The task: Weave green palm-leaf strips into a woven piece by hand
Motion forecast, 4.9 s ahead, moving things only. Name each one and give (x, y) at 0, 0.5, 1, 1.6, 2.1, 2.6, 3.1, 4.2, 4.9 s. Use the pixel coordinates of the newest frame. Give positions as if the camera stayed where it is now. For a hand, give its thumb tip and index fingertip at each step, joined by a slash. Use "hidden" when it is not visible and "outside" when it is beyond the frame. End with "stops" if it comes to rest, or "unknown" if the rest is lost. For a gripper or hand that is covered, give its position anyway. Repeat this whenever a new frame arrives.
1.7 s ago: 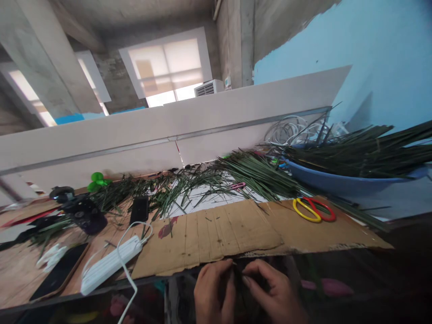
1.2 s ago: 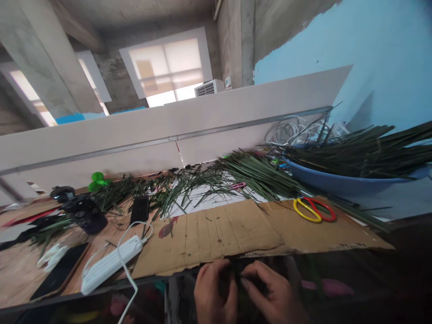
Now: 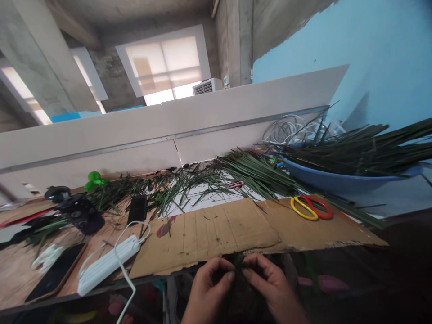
left hand: (234, 272)/(234, 276) (235, 277)/(233, 278) (236, 277)/(228, 280) (235, 279)/(231, 279) (234, 278)/(231, 288) (235, 270)/(234, 275) (235, 269)/(235, 274) (236, 278)/(235, 271) (231, 270)/(233, 268)
right hand: (243, 268)/(242, 271) (243, 270)/(243, 275) (245, 268)/(245, 273) (245, 266)/(244, 270) (245, 269)/(245, 274) (241, 271)/(241, 281) (240, 272)/(238, 280) (247, 280)/(239, 272) (242, 264)/(237, 262)

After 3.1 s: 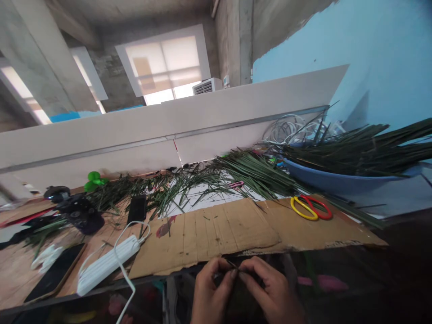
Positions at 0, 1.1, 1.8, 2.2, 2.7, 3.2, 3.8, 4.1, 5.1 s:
woven green palm-leaf piece: (237, 272) (236, 272) (232, 268) (232, 269) (231, 267) (227, 264) (245, 267) stops
left hand: (235, 269)/(234, 274) (236, 278)/(235, 272) (231, 271)/(233, 269) (229, 270)/(230, 271) (228, 268)/(229, 268) (227, 264)/(227, 260) (237, 281)/(241, 264) (242, 272)/(242, 266) (240, 277)/(242, 283)
right hand: (240, 273)/(238, 280) (247, 280)/(239, 272) (242, 264)/(237, 263) (238, 265)/(243, 276) (244, 265)/(238, 259) (243, 278)/(230, 262) (252, 269)/(247, 268) (251, 267)/(248, 268) (247, 265)/(246, 268)

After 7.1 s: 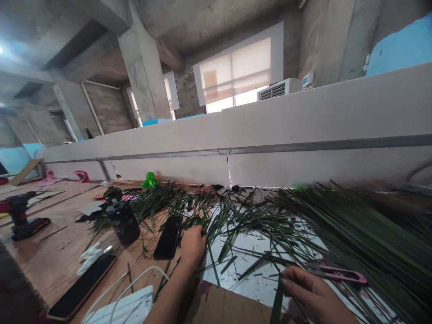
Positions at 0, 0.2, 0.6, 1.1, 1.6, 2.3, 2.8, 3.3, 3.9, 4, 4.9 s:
woven green palm-leaf piece: (279, 276) (280, 277) (282, 271) (290, 263) (289, 264) (292, 262) (290, 259) (290, 265) (297, 255) (296, 255) (293, 255)
short green palm-leaf strip: hidden hidden (212, 224) (277, 247) (277, 256) (281, 261) (278, 254) (266, 250) (283, 267) (282, 268) (287, 268)
left hand: (203, 236)/(205, 235) (204, 237)/(205, 237) (214, 220)/(213, 221) (284, 245)/(279, 238) (286, 255)/(286, 247) (296, 257)/(289, 248) (298, 252)/(291, 254) (283, 241)/(278, 237) (303, 254)/(294, 255) (304, 251)/(293, 255) (297, 246)/(293, 241)
right hand: (280, 277)/(281, 285) (281, 278)/(281, 285) (282, 273)/(282, 280) (293, 255)/(293, 262) (290, 259)/(295, 267) (290, 255)/(294, 264) (291, 254)/(296, 263) (294, 262)/(298, 270) (302, 247)/(299, 249) (302, 250)/(298, 252) (307, 257)/(291, 244)

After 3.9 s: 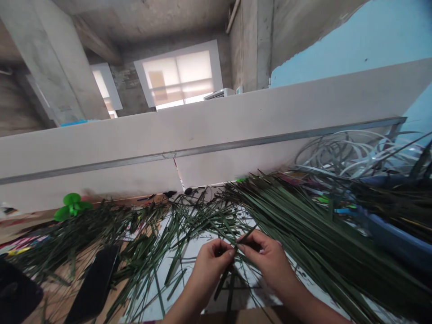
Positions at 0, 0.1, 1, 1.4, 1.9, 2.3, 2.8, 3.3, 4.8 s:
short green palm-leaf strip: (225, 272) (224, 274) (228, 271) (229, 271) (230, 276) (229, 275) (221, 269) (219, 265) hidden
pink utility knife: (277, 244) (277, 244) (277, 244) (277, 244) (277, 244) (277, 244) (277, 244) (260, 246) (245, 242)
left hand: (239, 250)/(234, 254) (239, 248)/(233, 254) (234, 244)/(233, 238) (241, 252)/(234, 236) (243, 256)/(233, 237) (239, 248)/(238, 253) (234, 242)/(231, 249) (228, 239)/(226, 245) (238, 246)/(233, 249)
right hand: (238, 243)/(237, 246) (238, 247)/(236, 250) (242, 252)/(230, 244) (241, 245)/(232, 236) (240, 243)/(240, 246) (240, 240)/(240, 244) (254, 236)/(251, 243) (269, 249)/(265, 250) (239, 239)/(238, 250)

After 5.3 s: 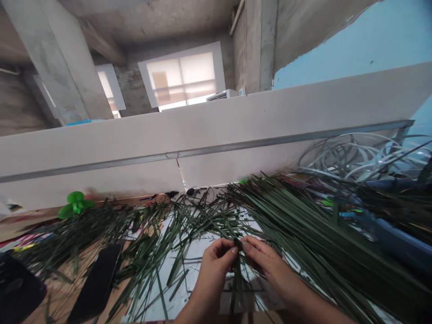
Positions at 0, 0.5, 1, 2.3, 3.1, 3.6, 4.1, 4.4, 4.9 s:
woven green palm-leaf piece: (238, 251) (238, 251) (236, 249) (235, 253) (238, 252) (239, 252) (237, 251) (235, 248) (227, 247)
pink utility knife: (248, 244) (248, 244) (248, 238) (260, 244) hidden hidden hidden hidden hidden
left hand: (240, 248)/(235, 252) (241, 249)/(237, 251) (239, 246)/(234, 250) (235, 243)/(230, 248) (242, 247)/(237, 252) (243, 249)/(238, 252) (239, 244)/(232, 249) (235, 242)/(228, 245) (219, 231)/(216, 237)
right hand: (242, 242)/(240, 252) (242, 240)/(241, 252) (247, 233)/(244, 244) (261, 238)/(259, 244) (241, 241)/(239, 252) (241, 242)/(240, 253) (250, 233)/(248, 238) (245, 242)/(244, 247) (247, 249)/(244, 243)

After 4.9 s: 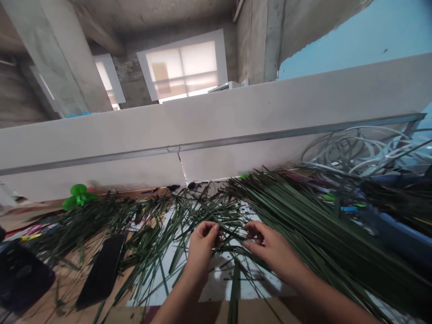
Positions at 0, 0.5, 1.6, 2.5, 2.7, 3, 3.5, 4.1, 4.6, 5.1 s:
woven green palm-leaf piece: (228, 238) (224, 248) (238, 239) (240, 245) (240, 245) (231, 239) (238, 244) (240, 242) (240, 243) (243, 239)
left hand: (221, 223)/(218, 228) (211, 220)/(210, 225) (233, 232)/(231, 237) (242, 238)/(239, 239) (243, 240)/(240, 241) (233, 232)/(231, 238) (239, 238)/(236, 243) (242, 241)/(238, 240) (242, 242)/(238, 242) (238, 238)/(235, 245)
right hand: (247, 241)/(245, 235) (243, 269)/(245, 271) (239, 242)/(243, 240) (237, 243)/(244, 248) (238, 244)/(244, 250) (251, 237)/(249, 234) (240, 241)/(233, 243) (244, 238)/(240, 245) (243, 240)/(239, 243) (248, 232)/(245, 236)

